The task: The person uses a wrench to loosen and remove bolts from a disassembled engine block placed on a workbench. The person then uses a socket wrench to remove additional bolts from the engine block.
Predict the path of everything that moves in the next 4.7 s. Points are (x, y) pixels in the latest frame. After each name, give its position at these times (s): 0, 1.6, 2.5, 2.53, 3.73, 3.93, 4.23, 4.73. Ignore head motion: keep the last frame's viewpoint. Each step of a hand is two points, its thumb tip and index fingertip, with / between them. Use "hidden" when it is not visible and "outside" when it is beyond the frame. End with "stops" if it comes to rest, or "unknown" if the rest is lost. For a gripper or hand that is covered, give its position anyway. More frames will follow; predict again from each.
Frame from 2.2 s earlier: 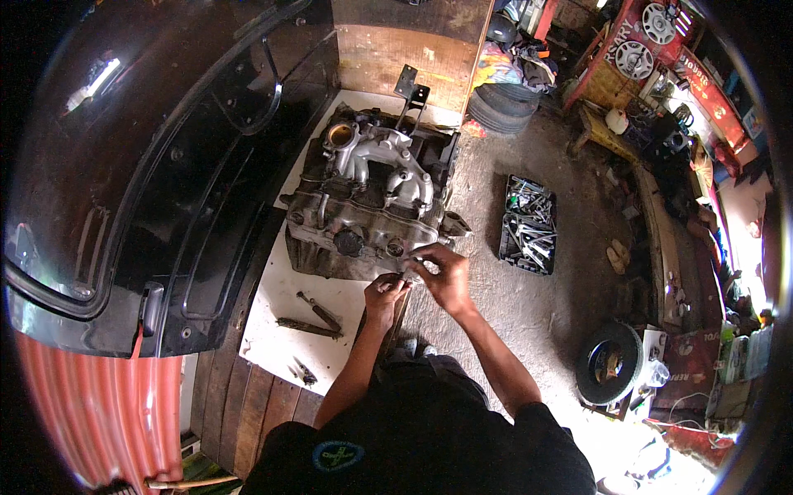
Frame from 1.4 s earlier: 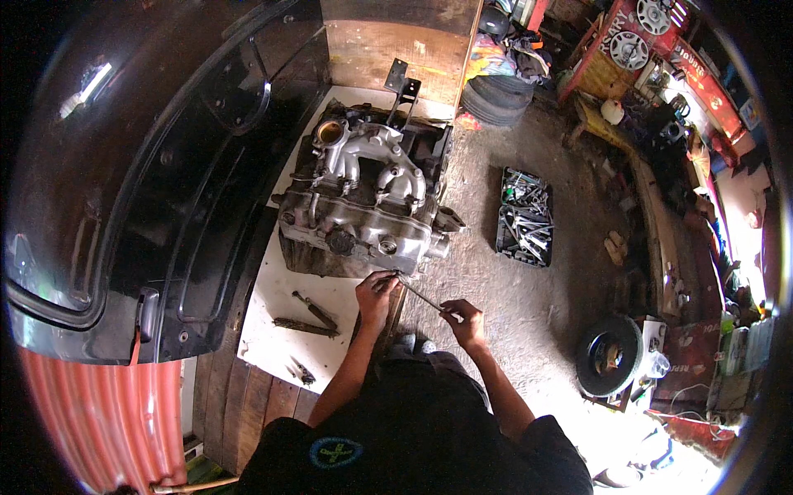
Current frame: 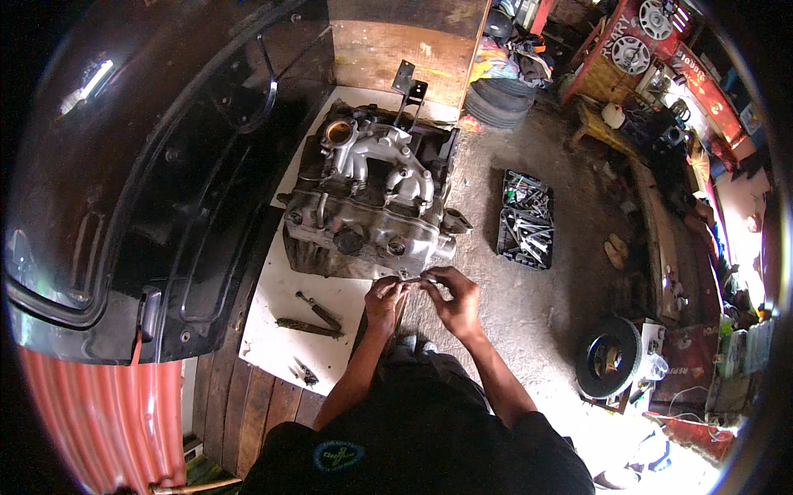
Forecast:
long silver wrench: (418, 281) (438, 292) (436, 305) (436, 304) (414, 272) (411, 288) (438, 297) (423, 301)
right hand: (425, 285)/(428, 275) (460, 301)/(464, 295) (455, 318)/(458, 312) (453, 318)/(455, 312) (420, 272)/(425, 261) (416, 294)/(420, 283) (459, 309)/(462, 304) (436, 318)/(438, 311)

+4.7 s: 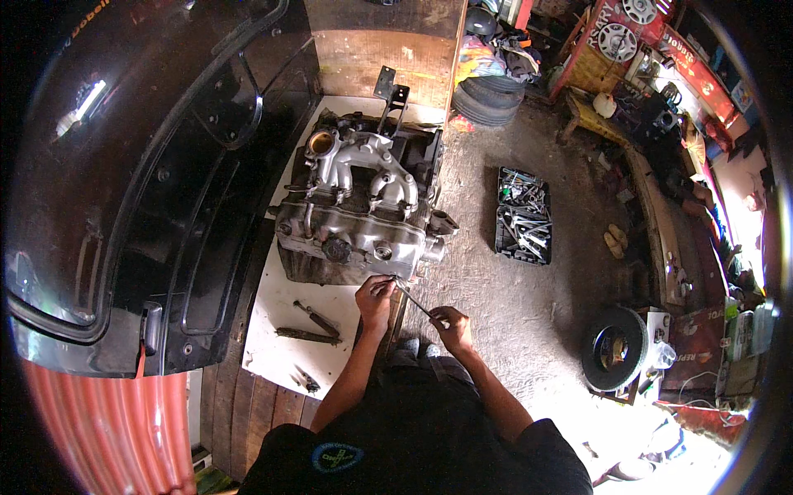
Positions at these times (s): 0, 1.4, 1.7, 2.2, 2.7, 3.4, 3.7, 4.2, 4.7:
long silver wrench: (418, 304) (422, 307) (420, 305) (404, 268) (431, 290) (415, 305) stops
right hand: (433, 320)/(433, 313) (436, 320)/(437, 313) (433, 318)/(434, 311) (405, 258)/(407, 245) (452, 296)/(455, 292) (427, 320)/(428, 313) stops

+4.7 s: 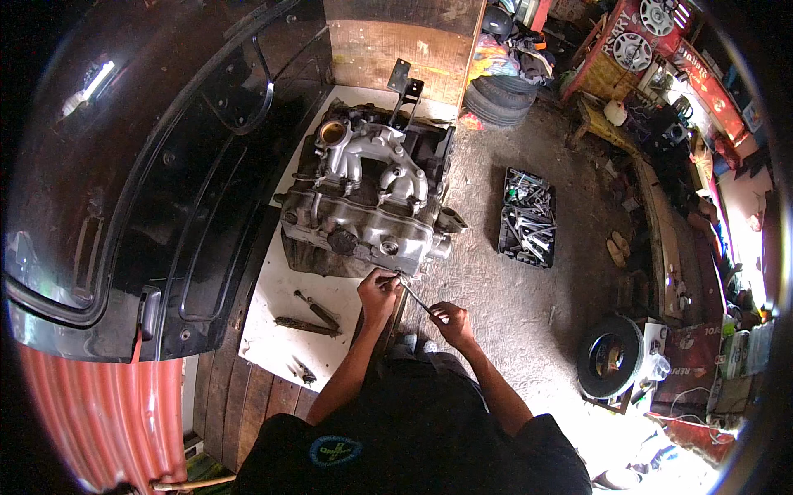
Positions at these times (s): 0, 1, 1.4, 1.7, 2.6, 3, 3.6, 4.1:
long silver wrench: (420, 302) (416, 280) (452, 291) stops
right hand: (431, 317)/(432, 309) (423, 284)/(426, 275) (473, 292)/(476, 288) (469, 289)/(471, 284) (468, 289)/(469, 286) (470, 289)/(471, 284) (470, 291)/(472, 286) (475, 290)/(478, 287)

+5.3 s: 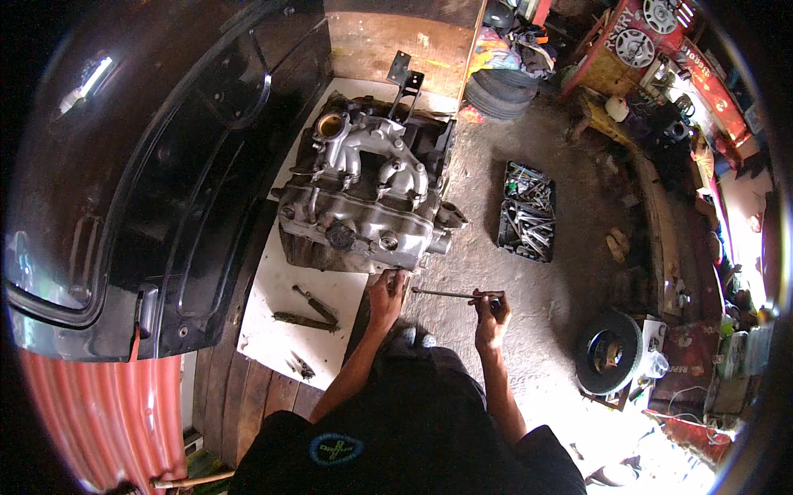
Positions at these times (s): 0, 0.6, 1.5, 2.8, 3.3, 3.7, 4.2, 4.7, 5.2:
long silver wrench: (452, 295) (433, 291) (419, 296) (423, 299) (397, 284) (432, 303) (413, 299) (405, 300) (416, 295)
right hand: (483, 297)/(483, 296) (460, 303)/(461, 301) (432, 316)/(438, 313) (438, 314)/(442, 310) (394, 289)/(399, 281) (448, 320)/(451, 315) (420, 317)/(425, 312) (405, 316)/(411, 311) (429, 312)/(434, 307)

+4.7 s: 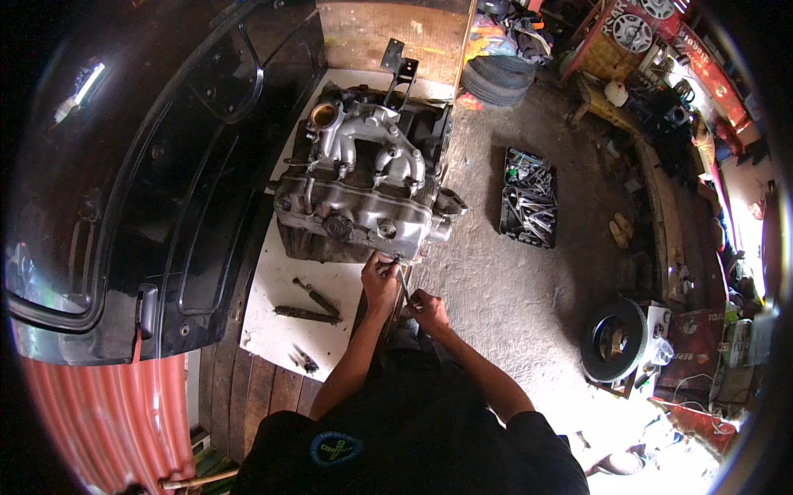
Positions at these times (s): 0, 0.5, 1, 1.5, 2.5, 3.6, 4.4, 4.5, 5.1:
long silver wrench: (406, 290) (417, 284) (382, 262) (427, 278) (411, 286) (438, 264) (428, 290) (428, 291) (410, 287)
right hand: (408, 306)/(413, 301) (431, 301)/(436, 296) (375, 253)/(377, 240) (447, 291)/(452, 284) (418, 303)/(421, 293) (466, 268)/(468, 266) (451, 305)/(454, 296) (447, 305)/(451, 297) (414, 301)/(415, 292)

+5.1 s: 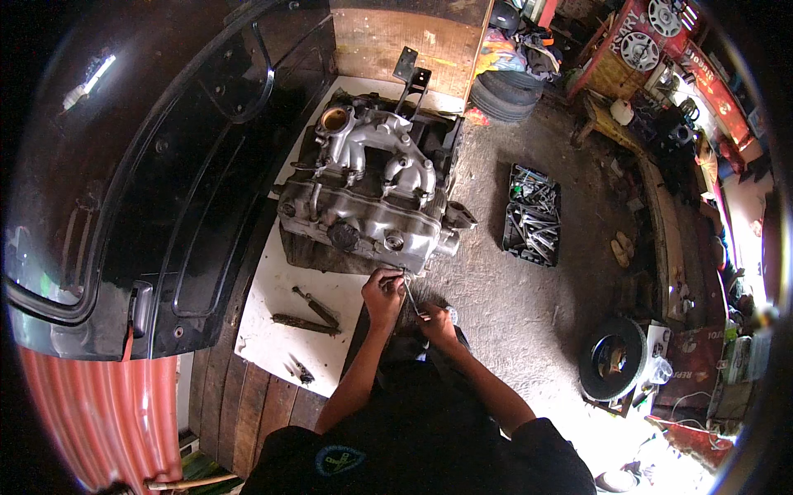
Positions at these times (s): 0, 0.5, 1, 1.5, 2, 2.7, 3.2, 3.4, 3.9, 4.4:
long silver wrench: (413, 301) (417, 298) (422, 266) (432, 294) (418, 298) (404, 299) (426, 294) (438, 284) (428, 294) (414, 299)
right hand: (416, 315)/(417, 306) (427, 315)/(429, 306) (431, 260)/(432, 248) (458, 304)/(460, 297) (430, 317)/(431, 306) (405, 314)/(406, 303) (443, 309)/(445, 301) (462, 292)/(464, 287) (446, 306)/(450, 297) (424, 321)/(426, 310)

